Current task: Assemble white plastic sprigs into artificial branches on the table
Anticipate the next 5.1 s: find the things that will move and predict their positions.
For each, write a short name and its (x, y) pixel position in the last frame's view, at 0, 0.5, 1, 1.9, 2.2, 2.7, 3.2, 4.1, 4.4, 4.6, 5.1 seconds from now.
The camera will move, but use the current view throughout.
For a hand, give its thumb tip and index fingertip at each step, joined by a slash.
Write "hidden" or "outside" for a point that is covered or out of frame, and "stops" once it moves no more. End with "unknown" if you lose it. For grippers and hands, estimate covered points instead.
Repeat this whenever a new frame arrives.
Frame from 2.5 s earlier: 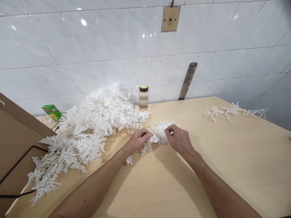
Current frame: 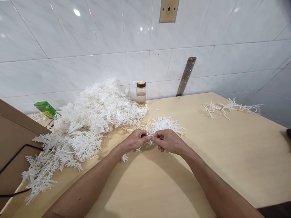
left hand: (154, 138)/(146, 141) (154, 138)/(145, 141) (154, 139)/(146, 141) (153, 136)/(147, 139) (153, 136)/(146, 138) (153, 134)/(146, 138) (153, 136)/(149, 139) (151, 129)/(148, 135) (151, 131)/(148, 132) (151, 130)/(147, 134) (149, 129)/(146, 134)
right hand: (154, 140)/(154, 144) (153, 139)/(156, 145) (155, 139)/(156, 142) (155, 136)/(154, 140) (155, 137)/(155, 140) (154, 133)/(155, 137) (156, 135)/(156, 138) (153, 132)/(150, 132) stops

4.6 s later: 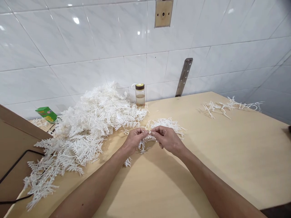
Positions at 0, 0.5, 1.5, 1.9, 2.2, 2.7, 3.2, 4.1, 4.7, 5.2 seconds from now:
white plastic branch with sprigs: (144, 142) (144, 141) (144, 143) (144, 143) (144, 142) (146, 140) stops
left hand: (151, 131)/(148, 135) (149, 131)/(146, 135) (151, 131)/(146, 139) (150, 129)/(145, 138) (149, 130)/(148, 135) (149, 138)/(148, 131) (148, 135)/(150, 132) stops
right hand: (152, 133)/(151, 134) (153, 132)/(152, 134) (167, 124)/(168, 123) (155, 135)/(152, 130) (153, 136)/(151, 136) (155, 130)/(156, 133) (154, 132)/(151, 131) (155, 134)/(154, 134) (162, 130)/(160, 129) (154, 133)/(153, 135)

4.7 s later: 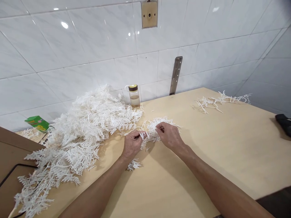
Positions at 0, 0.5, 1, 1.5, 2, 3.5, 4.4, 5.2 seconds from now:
left hand: (145, 134)/(147, 136) (145, 135)/(148, 133) (145, 135)/(148, 136) (144, 135)/(148, 136) (145, 137)/(148, 139) (143, 139)/(144, 146) (144, 144)/(153, 133) (145, 137)/(146, 132)
right hand: (157, 130)/(156, 130) (150, 134)/(149, 136) (151, 133)/(149, 136) (156, 133)/(155, 135) (149, 135)/(148, 136) (153, 135)/(152, 139) (149, 137)/(148, 136) (150, 139)/(150, 141)

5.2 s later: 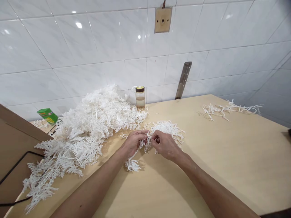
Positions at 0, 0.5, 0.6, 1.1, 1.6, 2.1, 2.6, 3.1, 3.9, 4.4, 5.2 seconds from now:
left hand: (149, 138)/(150, 133) (152, 136)/(147, 142) (152, 137)/(147, 142) (152, 137)/(147, 142) (149, 138)/(146, 143) (150, 137)/(145, 141) (151, 134)/(147, 141) (151, 135)/(148, 139) (152, 136)/(147, 141) (150, 136)/(144, 141) (152, 135)/(146, 142)
right hand: (154, 141)/(154, 143) (154, 140)/(151, 141) (155, 141)/(152, 141) (151, 140)/(152, 145) (154, 142)/(153, 146) (157, 137)/(157, 142) (152, 137)/(150, 137) (149, 139)/(152, 142) (152, 140)/(153, 143) (153, 140)/(153, 144) (161, 133)/(162, 135)

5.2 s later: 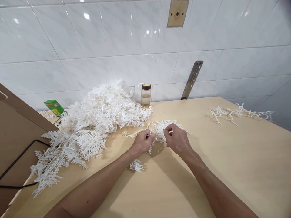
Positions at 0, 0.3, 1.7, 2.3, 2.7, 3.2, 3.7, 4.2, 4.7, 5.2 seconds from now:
left hand: (156, 133)/(150, 139) (156, 131)/(152, 139) (154, 128)/(151, 135) (157, 139)/(153, 134) (156, 137)/(148, 139) (156, 139)/(149, 140) (155, 140)/(151, 141) (155, 140)/(151, 142) (157, 142)/(151, 142) (156, 136)/(152, 138)
right hand: (165, 132)/(166, 134) (159, 133)/(158, 134) (154, 136)/(153, 138) (156, 133)/(157, 137) (155, 133)/(156, 137) (155, 135)/(155, 137) (155, 136)/(155, 140) (158, 137)/(156, 139) (162, 132)/(161, 136) (155, 135)/(154, 136)

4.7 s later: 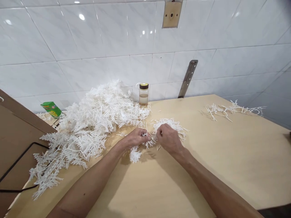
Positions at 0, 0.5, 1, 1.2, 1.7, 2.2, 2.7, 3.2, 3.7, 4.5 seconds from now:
left hand: (156, 140)/(151, 140) (155, 134)/(151, 136) (155, 135)/(151, 137) (155, 137)/(151, 139) (155, 134)/(151, 135) (155, 136)/(150, 138) stops
right hand: (161, 131)/(160, 134) (154, 133)/(153, 135) (155, 135)/(154, 137) (159, 133)/(158, 135) (154, 133)/(153, 134) (155, 132)/(156, 134) (155, 134)/(153, 133) (155, 135)/(153, 137) (162, 129)/(161, 128) (155, 138)/(155, 140)

